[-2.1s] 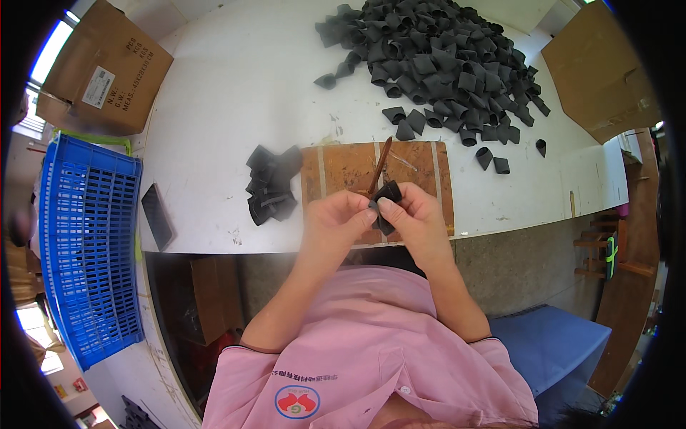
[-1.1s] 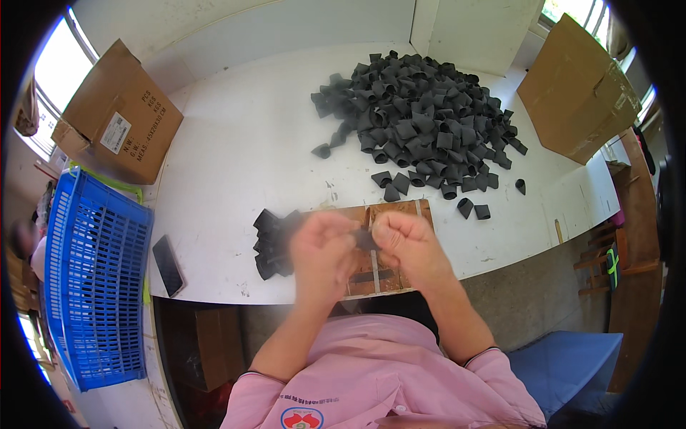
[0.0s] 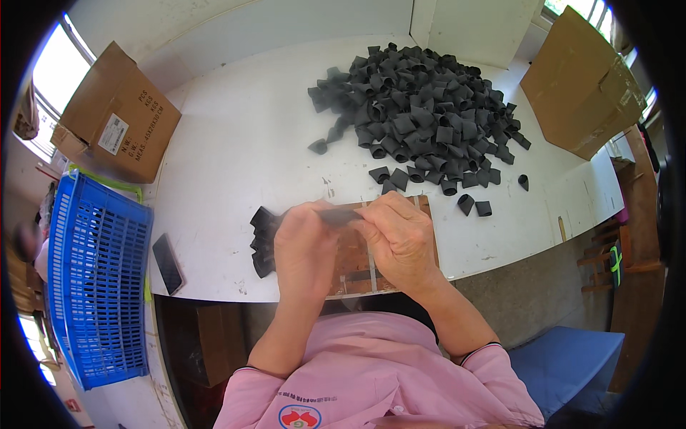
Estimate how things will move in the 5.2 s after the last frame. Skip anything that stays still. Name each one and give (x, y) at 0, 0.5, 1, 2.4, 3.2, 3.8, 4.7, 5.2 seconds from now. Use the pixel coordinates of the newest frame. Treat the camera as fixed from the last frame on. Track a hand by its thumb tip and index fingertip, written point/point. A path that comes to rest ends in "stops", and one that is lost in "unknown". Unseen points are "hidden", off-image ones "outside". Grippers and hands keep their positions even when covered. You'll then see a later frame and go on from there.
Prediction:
black fabric sleeve: (339, 217) (457, 104) hidden hidden hidden hidden hidden hidden
black fabric sleeve: hidden hidden (288, 217) (362, 251) (353, 224) (361, 222) (344, 216) (337, 217)
left hand: (312, 214)/(319, 213) (256, 202)/(248, 189) (272, 208)/(272, 208) (349, 255)/(350, 241) (335, 222)/(337, 205) (325, 211)/(331, 205) (325, 215)/(327, 216) (326, 222)/(322, 223)
right hand: (355, 226)/(361, 218) (422, 158)/(406, 163) (352, 267)/(357, 260) (371, 247)/(367, 245) (358, 211)/(360, 226) (352, 234)/(367, 214) (367, 229)/(374, 225) (348, 229)/(359, 219)

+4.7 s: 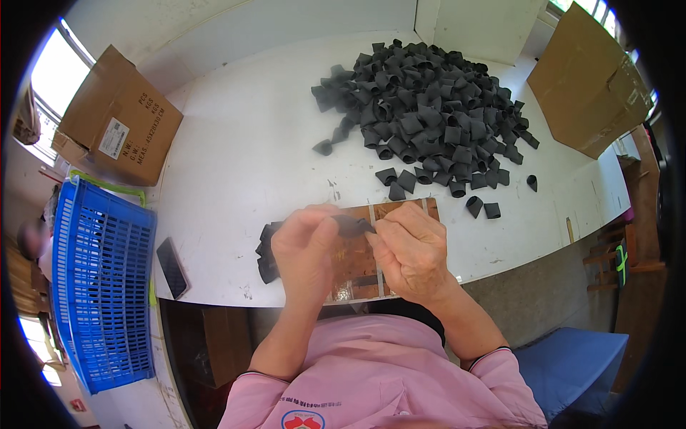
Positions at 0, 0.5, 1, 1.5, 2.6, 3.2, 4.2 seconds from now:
black fabric sleeve: (350, 225) (344, 226) (360, 231) (425, 115) hidden hidden hidden
black fabric sleeve: hidden hidden hidden (292, 223) (363, 260) (375, 256) (352, 249)
left hand: (330, 224)/(333, 225) (332, 232)/(327, 232) (349, 226)/(357, 214) (302, 223)/(291, 213) (332, 254)/(343, 240) (359, 269)/(360, 267) (321, 244)/(336, 220)
right hand: (375, 238)/(382, 234) (355, 238)/(366, 228) (364, 245)/(379, 241) (431, 149)/(418, 164) (384, 271)/(384, 266) (391, 260)/(394, 245) (367, 212)/(368, 236)

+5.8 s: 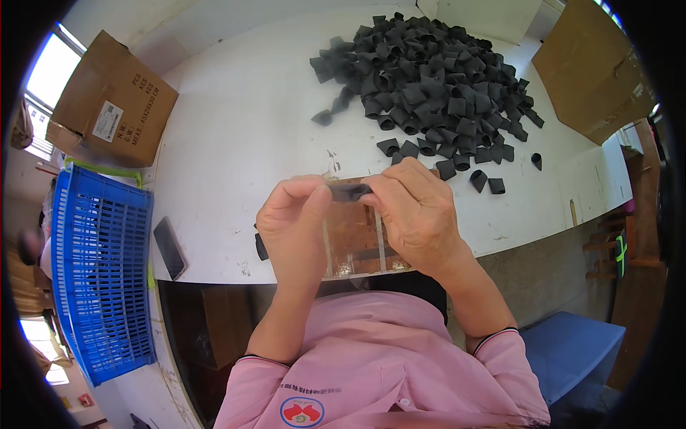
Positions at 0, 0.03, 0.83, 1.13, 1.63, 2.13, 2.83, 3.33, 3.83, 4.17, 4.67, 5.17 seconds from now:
black fabric sleeve: (348, 192) (350, 193) (364, 200) (361, 193) hidden hidden hidden hidden hidden hidden hidden hidden
black fabric sleeve: hidden hidden hidden hidden hidden hidden (361, 253) (355, 248) (352, 225) (301, 248) (376, 258) hidden
left hand: (322, 190)/(320, 188) (324, 191)/(322, 189) (351, 200)/(349, 189) (341, 196)/(343, 187) (287, 245)/(282, 227) (276, 237)/(277, 235) (345, 265)/(344, 257) (354, 259)/(351, 257) (337, 249)/(335, 245) (291, 260)/(286, 260) (353, 286)/(348, 268) (391, 174)/(383, 159)
right hand: (367, 198)/(373, 186) (366, 197)/(372, 187) (366, 207)/(375, 202) (366, 195)/(387, 200) (391, 223)/(385, 226) (361, 257)/(361, 258) (374, 241)/(360, 243) (364, 255)/(364, 249) (362, 213)/(355, 208) (323, 229)/(301, 237) (359, 237)/(345, 233) (460, 195)/(439, 216)

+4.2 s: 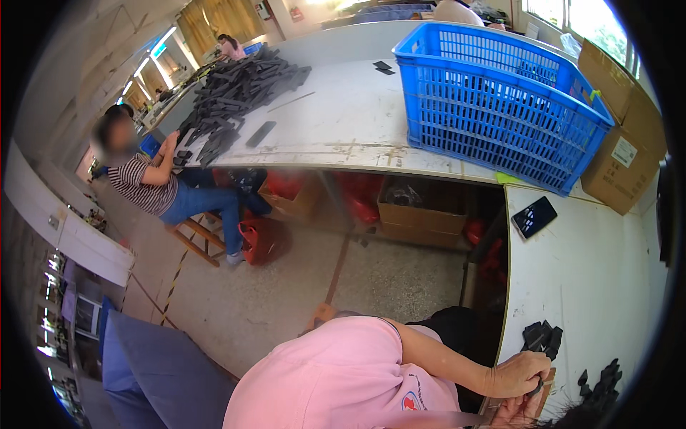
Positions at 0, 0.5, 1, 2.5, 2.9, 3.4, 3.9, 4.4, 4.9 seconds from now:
black fabric sleeve: (537, 385) outside hidden outside outside (564, 423) hidden hidden hidden
left hand: (536, 379)/(537, 376) (506, 424)/(517, 420) outside (563, 419)/(567, 423) outside/(574, 425) (572, 410)/(572, 412) (567, 379)/(572, 375) (551, 316)/(552, 313) (538, 398)/(534, 402)
right hand: (541, 400)/(540, 382) (517, 416)/(518, 402) unknown

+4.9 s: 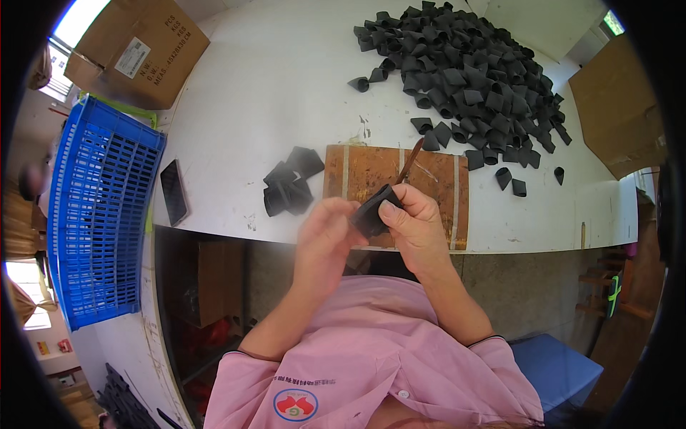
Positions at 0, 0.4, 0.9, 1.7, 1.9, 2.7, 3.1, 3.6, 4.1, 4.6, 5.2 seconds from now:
black fabric sleeve: (375, 212) (388, 251) (373, 243) (371, 174) (391, 173) (388, 245) (408, 168) (404, 161) (406, 156) (388, 147) (401, 155)
left hand: (337, 210)/(350, 205) (378, 235)/(378, 232) (356, 235)/(361, 232) (364, 193)/(358, 191) (381, 205)/(374, 192) (377, 246)/(380, 227) (389, 161)/(390, 141) (385, 153)/(379, 129) (394, 155)/(398, 142) (362, 139)/(372, 134) (396, 164)/(398, 165)
right hand: (384, 205)/(377, 202) (389, 245)/(388, 243) (374, 242)/(375, 232) (378, 185)/(381, 178) (399, 187)/(394, 181) (396, 227)/(395, 240) (418, 143)/(417, 171) (410, 146)/(411, 163) (401, 174)/(419, 154) (406, 167)/(417, 155) (426, 168)/(426, 157)

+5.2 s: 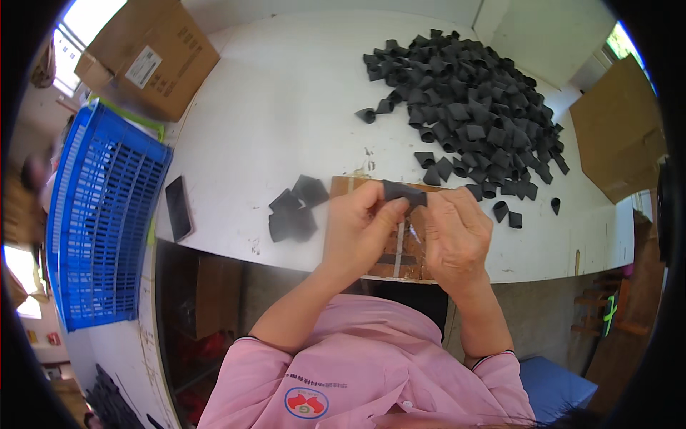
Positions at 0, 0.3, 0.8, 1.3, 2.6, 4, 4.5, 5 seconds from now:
black fabric sleeve: (404, 195) (519, 89) hidden hidden hidden hidden hidden hidden
black fabric sleeve: hidden hidden hidden (310, 186) (390, 229) (408, 203) (397, 197) (395, 202)
left hand: (399, 202)/(401, 203) (320, 186)/(314, 177) (310, 191)/(306, 186) (311, 194)/(308, 190) (377, 232)/(374, 223) (404, 198)/(404, 168) (368, 186)/(376, 186) (380, 196)/(379, 193)
right hand: (427, 208)/(427, 199) (492, 145)/(468, 140) (383, 257)/(378, 264) (370, 263)/(370, 266) (397, 231)/(398, 229) (419, 199)/(424, 192) (415, 209)/(426, 200) (417, 209)/(419, 201)

